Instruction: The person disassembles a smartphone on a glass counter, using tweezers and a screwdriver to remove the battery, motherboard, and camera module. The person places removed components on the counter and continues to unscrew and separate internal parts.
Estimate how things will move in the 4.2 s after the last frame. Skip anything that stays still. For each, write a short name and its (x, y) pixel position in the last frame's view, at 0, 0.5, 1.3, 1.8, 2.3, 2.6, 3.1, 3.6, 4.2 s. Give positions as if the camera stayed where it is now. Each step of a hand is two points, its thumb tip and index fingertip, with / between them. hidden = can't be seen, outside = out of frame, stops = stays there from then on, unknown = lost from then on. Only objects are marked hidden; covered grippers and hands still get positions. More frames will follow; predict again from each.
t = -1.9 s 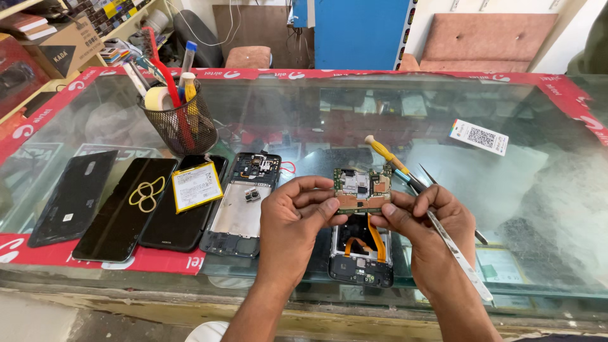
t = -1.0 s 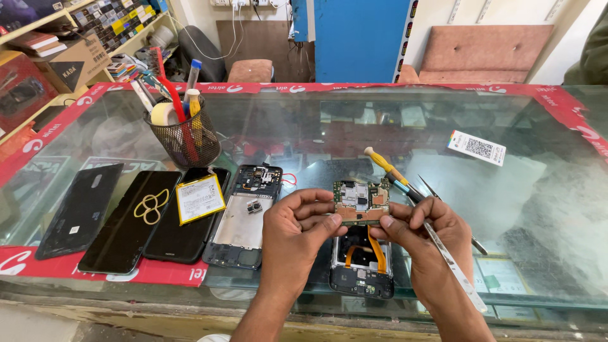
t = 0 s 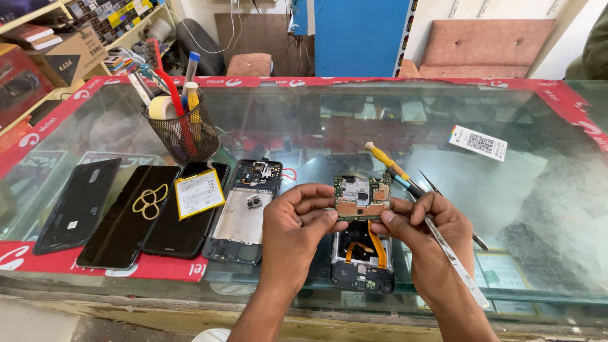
green and copper phone motherboard: (363, 207) (364, 207) (364, 207) (336, 193) (313, 218) (317, 215) (306, 215) stops
flat silver metal pry tool: (454, 260) (455, 260) (455, 261) (462, 256) (470, 258) (470, 259) (456, 319) (454, 317) (468, 310)
narrow orange flex cable: (352, 246) (352, 246) (352, 246) (352, 246) (352, 246) (352, 246) (368, 273) (364, 258) (356, 234)
left hand: (334, 211)/(334, 191) (334, 211)/(334, 192) (336, 211)/(334, 193) (320, 205)/(306, 188) (302, 226)/(299, 215) (306, 228)/(304, 221) (355, 255)/(355, 254) (357, 253)/(355, 250) (344, 288)/(346, 259)
right hand: (392, 212)/(413, 220) (393, 213)/(413, 221) (392, 214)/(412, 221) (404, 206)/(424, 211) (419, 200)/(434, 206) (415, 201)/(432, 207) (413, 290)/(436, 310) (411, 288)/(431, 313) (422, 296)/(447, 321)

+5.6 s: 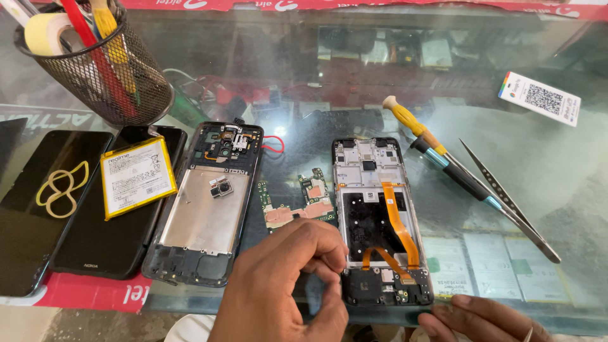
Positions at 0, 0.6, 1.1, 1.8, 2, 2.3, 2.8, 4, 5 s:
flat silver metal pry tool: (527, 335) outside (464, 215) stops
black and teal screwdriver: (465, 179) (465, 179) (465, 179) (497, 142) (540, 179) (484, 166) (477, 200) (473, 214) (465, 211)
left hand: (330, 290)/(332, 263) (369, 304)/(348, 243) (363, 286)/(347, 228) (370, 279)/(348, 234) (368, 279)/(346, 235) (363, 270)/(347, 228) (358, 263)/(343, 231) stops
right hand: (435, 316)/(441, 318) (462, 305)/(469, 306) (470, 207)/(493, 216) (501, 156)/(508, 145) (518, 194)/(502, 166) (474, 175)/(459, 166) (442, 207)/(449, 185) (427, 214)/(510, 132) (423, 211)/(486, 131)

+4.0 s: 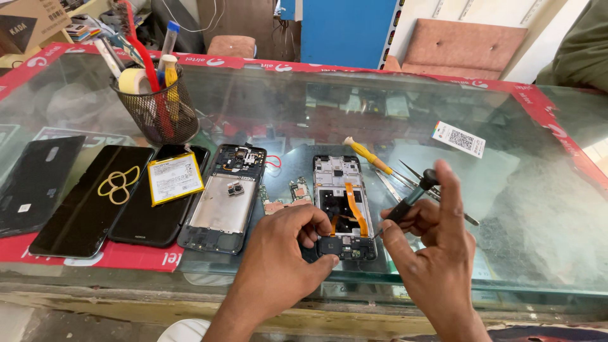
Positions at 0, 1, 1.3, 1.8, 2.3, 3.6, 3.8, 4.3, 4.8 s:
black and teal screwdriver: (405, 206) (399, 204) (398, 202) (400, 208) (402, 204) (354, 220) stops
left hand: (335, 262)/(322, 236) (336, 260)/(325, 237) (336, 261)/(324, 239) (335, 261)/(324, 239) (335, 261)/(324, 239) (316, 234)/(328, 228) stops
right hand: (388, 223)/(438, 161) (384, 219)/(423, 160) (386, 220)/(425, 157) (390, 224)/(430, 161) (394, 222)/(437, 158) (347, 234)/(400, 174) (348, 233)/(400, 172) (352, 233)/(408, 176) (348, 235)/(402, 177)

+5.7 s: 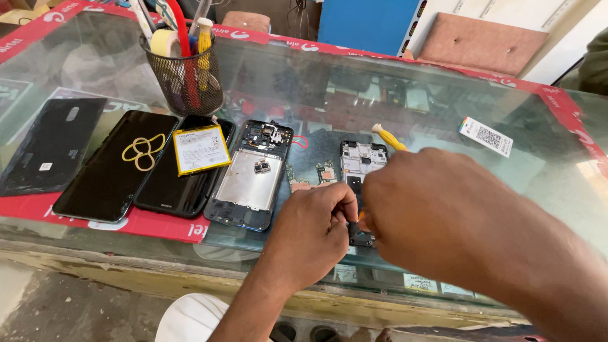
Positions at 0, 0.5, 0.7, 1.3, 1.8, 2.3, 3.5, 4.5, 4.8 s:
left hand: (334, 217)/(346, 216) (345, 219)/(343, 226) (344, 215)/(353, 213) (343, 214)/(355, 215) (339, 218)/(352, 215) (347, 242)/(360, 215) (358, 245)/(359, 227) (342, 240)/(348, 225) (341, 239)/(347, 227)
right hand: (397, 224)/(408, 229) (374, 228)/(363, 230) (379, 225)/(405, 226) (392, 230)/(392, 233) (379, 226)/(379, 217) (383, 222)/(387, 205) (358, 227)/(359, 201) (371, 221)/(366, 198) (370, 229)/(371, 209)

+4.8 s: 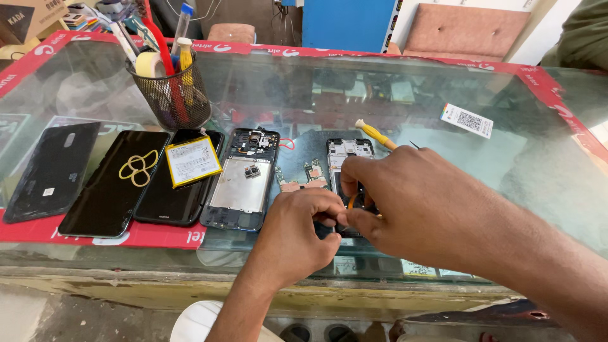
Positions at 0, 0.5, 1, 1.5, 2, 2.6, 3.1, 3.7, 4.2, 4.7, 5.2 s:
black and teal screwdriver: hidden (404, 208) (430, 202) (423, 209) (418, 208) (419, 208) (424, 205) (487, 186) (412, 189) (406, 186) (406, 186)
yellow screwdriver: (382, 139) (382, 139) (382, 139) (382, 139) (382, 139) (382, 139) (382, 139) (382, 139) (382, 139) (372, 137) (435, 168)
left hand: (338, 233)/(343, 222) (338, 233)/(340, 223) (333, 239)/(330, 224) (334, 238)/(329, 215) (337, 237)/(330, 217) (330, 241)/(332, 218) (332, 240)/(332, 218) (349, 240)/(334, 217) (352, 239)/(337, 217) stops
right hand: (362, 220)/(362, 201) (397, 217)/(410, 200) (425, 205)/(435, 204) (406, 208)/(414, 204) (403, 207)/(411, 204) (404, 206)/(412, 205) (408, 206)/(413, 202) (466, 197)/(475, 187) (406, 200)/(414, 191) (377, 142)/(378, 124) (424, 187)/(455, 124)

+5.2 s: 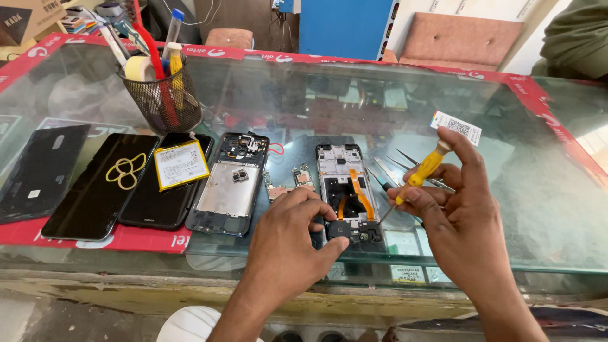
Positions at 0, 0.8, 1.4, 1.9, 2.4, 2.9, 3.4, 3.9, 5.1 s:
yellow screwdriver: (422, 174) (415, 174) (403, 178) (416, 191) (391, 206) (393, 203) (398, 202) (402, 198) (415, 198)
right hand: (413, 193)/(443, 130) (408, 191)/(435, 133) (383, 181)/(408, 177) (409, 202)/(405, 206) (394, 210)/(401, 204) (401, 207)/(386, 197) (396, 212)/(377, 174) (395, 212)/(380, 168) (393, 215)/(406, 193)

